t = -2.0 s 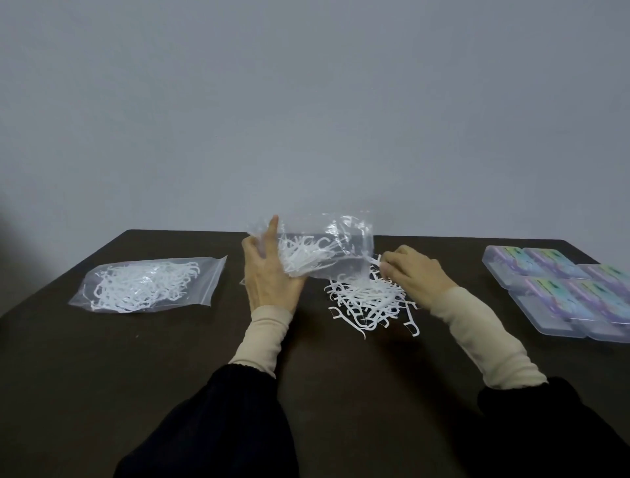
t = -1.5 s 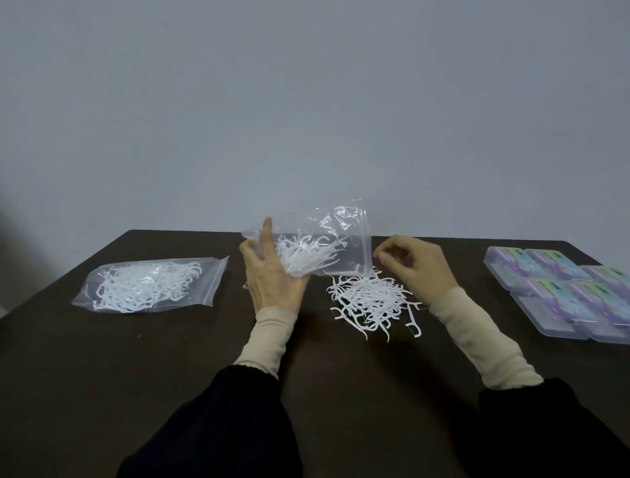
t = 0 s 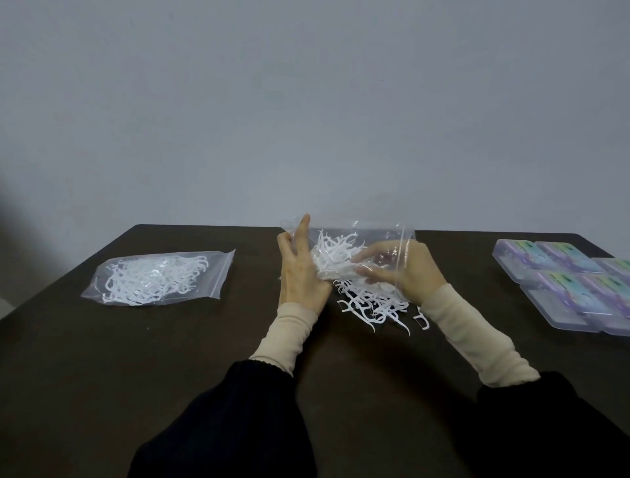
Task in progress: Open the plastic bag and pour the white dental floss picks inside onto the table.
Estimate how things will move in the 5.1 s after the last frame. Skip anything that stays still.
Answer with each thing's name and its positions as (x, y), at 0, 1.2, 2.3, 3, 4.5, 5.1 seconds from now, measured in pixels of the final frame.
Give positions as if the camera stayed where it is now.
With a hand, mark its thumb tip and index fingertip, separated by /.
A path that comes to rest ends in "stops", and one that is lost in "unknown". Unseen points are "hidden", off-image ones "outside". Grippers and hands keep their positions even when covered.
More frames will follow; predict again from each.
clear zip plastic bag: (352, 252) (311, 237) (302, 229) (312, 233) (345, 247) (300, 236)
bunch of white floss picks: (346, 258) (387, 233) (376, 272) hidden hidden hidden
bunch of white floss picks: hidden hidden hidden hidden (351, 260) (377, 241)
left hand: (331, 266)/(307, 216) (295, 262)/(264, 218) (284, 265)/(245, 221) (292, 264)/(258, 219) (326, 267)/(297, 214) (288, 260)/(248, 222)
right hand: (354, 271)/(354, 261) (401, 237)/(401, 225) (387, 276)/(384, 263) (390, 270)/(390, 264) (361, 272)/(361, 255) (382, 256)/(383, 238)

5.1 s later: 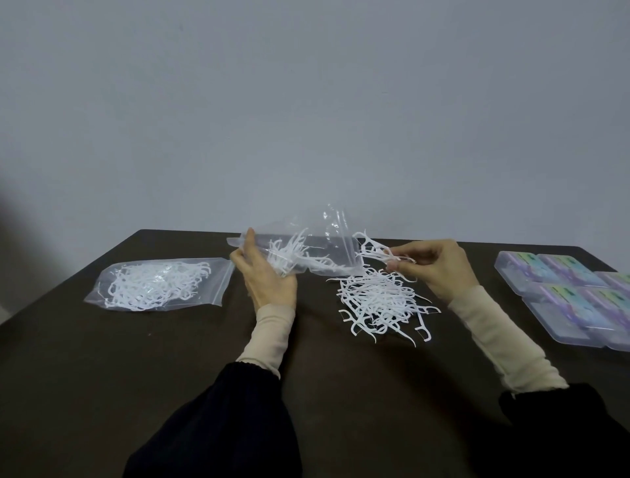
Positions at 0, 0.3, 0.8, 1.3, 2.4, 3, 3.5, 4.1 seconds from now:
clear zip plastic bag: (302, 244) (298, 242) (306, 242) (331, 248) (342, 251) (318, 241) (297, 234) (303, 234)
bunch of white floss picks: (379, 251) (376, 277) hidden hidden hidden hidden hidden hidden
bunch of white floss picks: hidden hidden hidden hidden (363, 263) (377, 253) (378, 281) hidden
left hand: (290, 269)/(251, 229) (284, 267)/(247, 230) (298, 269)/(254, 228) (319, 269)/(280, 220) (320, 273)/(290, 220) (293, 274)/(266, 222) (281, 272)/(243, 231) (286, 266)/(246, 226)
right hand: (384, 266)/(385, 248) (386, 289)/(383, 276) (384, 279)/(386, 269) (367, 264)/(359, 258) (373, 266)/(382, 282) (390, 256)/(390, 259) (388, 276)/(389, 272) (381, 289)/(385, 273)

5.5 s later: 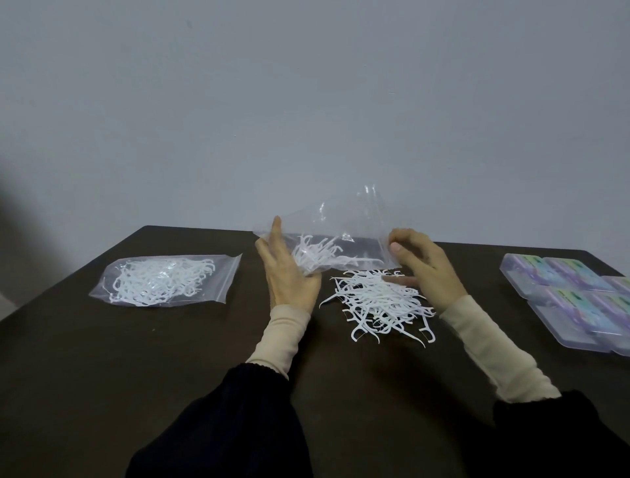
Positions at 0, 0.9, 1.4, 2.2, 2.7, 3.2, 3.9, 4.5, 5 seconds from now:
clear zip plastic bag: (330, 235) (361, 254) (371, 269) (360, 255) (305, 236) (285, 224) (322, 229) (355, 249) (363, 261)
bunch of white floss picks: hidden hidden (357, 268) (355, 264) (379, 246) (378, 276) hidden hidden hidden
left hand: (316, 264)/(279, 217) (294, 276)/(312, 220) (321, 278)/(323, 219) (312, 274)/(313, 221) (278, 264)/(256, 223) (264, 268)/(231, 231) (290, 272)/(265, 218) (309, 276)/(305, 213) (313, 278)/(317, 215)
right hand: (387, 248)/(384, 242) (390, 258)/(394, 263) (356, 286)/(360, 255) (365, 274)/(365, 256) (394, 254)/(391, 241) (396, 278)/(395, 267) (389, 250)/(381, 249) (386, 257)/(370, 252) (363, 293)/(363, 275)

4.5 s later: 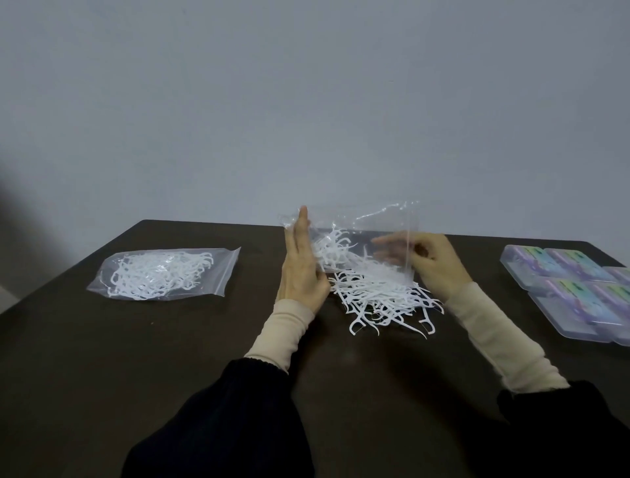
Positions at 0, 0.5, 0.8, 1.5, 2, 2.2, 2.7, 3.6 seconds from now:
clear zip plastic bag: (354, 240) (362, 253) (363, 252) (300, 226) (319, 221) (353, 241) (382, 263) (340, 239)
bunch of white floss picks: hidden hidden (361, 267) (382, 265) hidden hidden hidden hidden
left hand: (308, 268)/(303, 205) (312, 271)/(316, 206) (315, 269)/(318, 203) (273, 264)/(243, 210) (286, 259)/(262, 208) (305, 263)/(301, 207) (338, 271)/(335, 213) (294, 266)/(292, 209)
right hand: (385, 249)/(370, 244) (363, 285)/(363, 267) (360, 286)/(360, 276) (397, 271)/(390, 265) (396, 240)/(385, 233) (388, 241)/(384, 229) (360, 277)/(366, 242) (376, 262)/(378, 243)

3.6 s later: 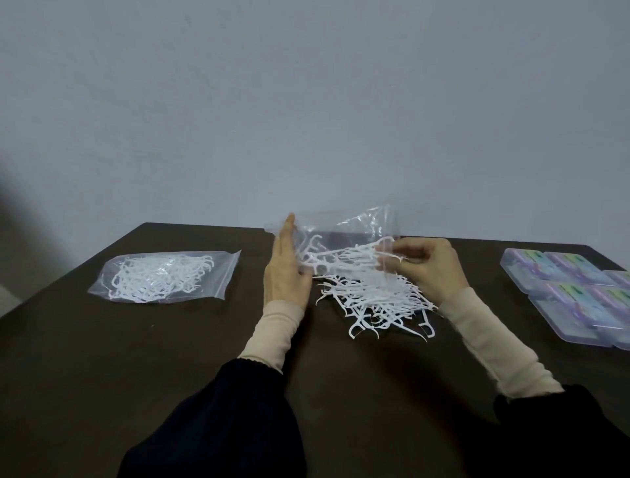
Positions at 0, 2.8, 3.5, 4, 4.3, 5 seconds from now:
clear zip plastic bag: (340, 242) (390, 268) (386, 263) (387, 265) (384, 261) (361, 254)
left hand: (294, 269)/(292, 212) (320, 266)/(343, 209) (315, 268)/(337, 205) (319, 267)/(339, 210) (316, 266)/(334, 208) (291, 268)/(309, 203)
right hand: (375, 265)/(377, 247) (356, 285)/(342, 256) (356, 282)/(357, 266) (363, 277)/(358, 258) (359, 276)/(349, 246) (369, 267)/(365, 243)

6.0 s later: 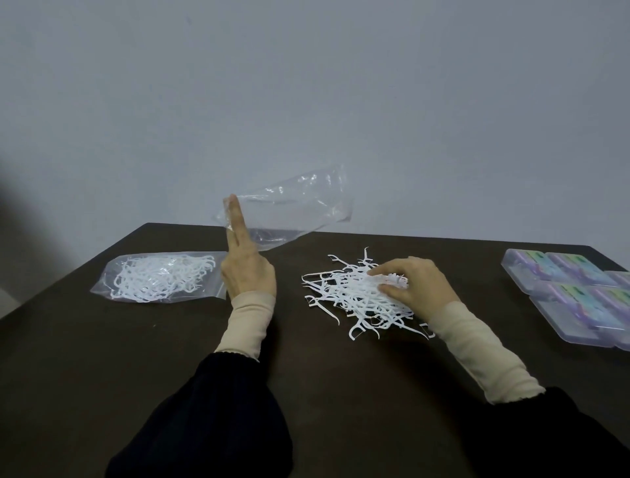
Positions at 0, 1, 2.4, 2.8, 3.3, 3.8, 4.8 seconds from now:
clear zip plastic bag: (288, 207) (359, 239) (138, 346) (81, 359) (105, 357) (75, 373) (182, 352)
left hand: (245, 263)/(231, 199) (322, 286)/(307, 216) (92, 338)/(107, 292) (108, 330)/(124, 306) (125, 350)/(120, 312) (203, 303)/(210, 283) (512, 338)/(493, 303)
right hand: (376, 286)/(368, 272) (411, 239)/(423, 232) (200, 353)/(218, 321) (130, 338)/(142, 309) (121, 358)/(145, 317) (204, 323)/(198, 320) (544, 321)/(563, 286)

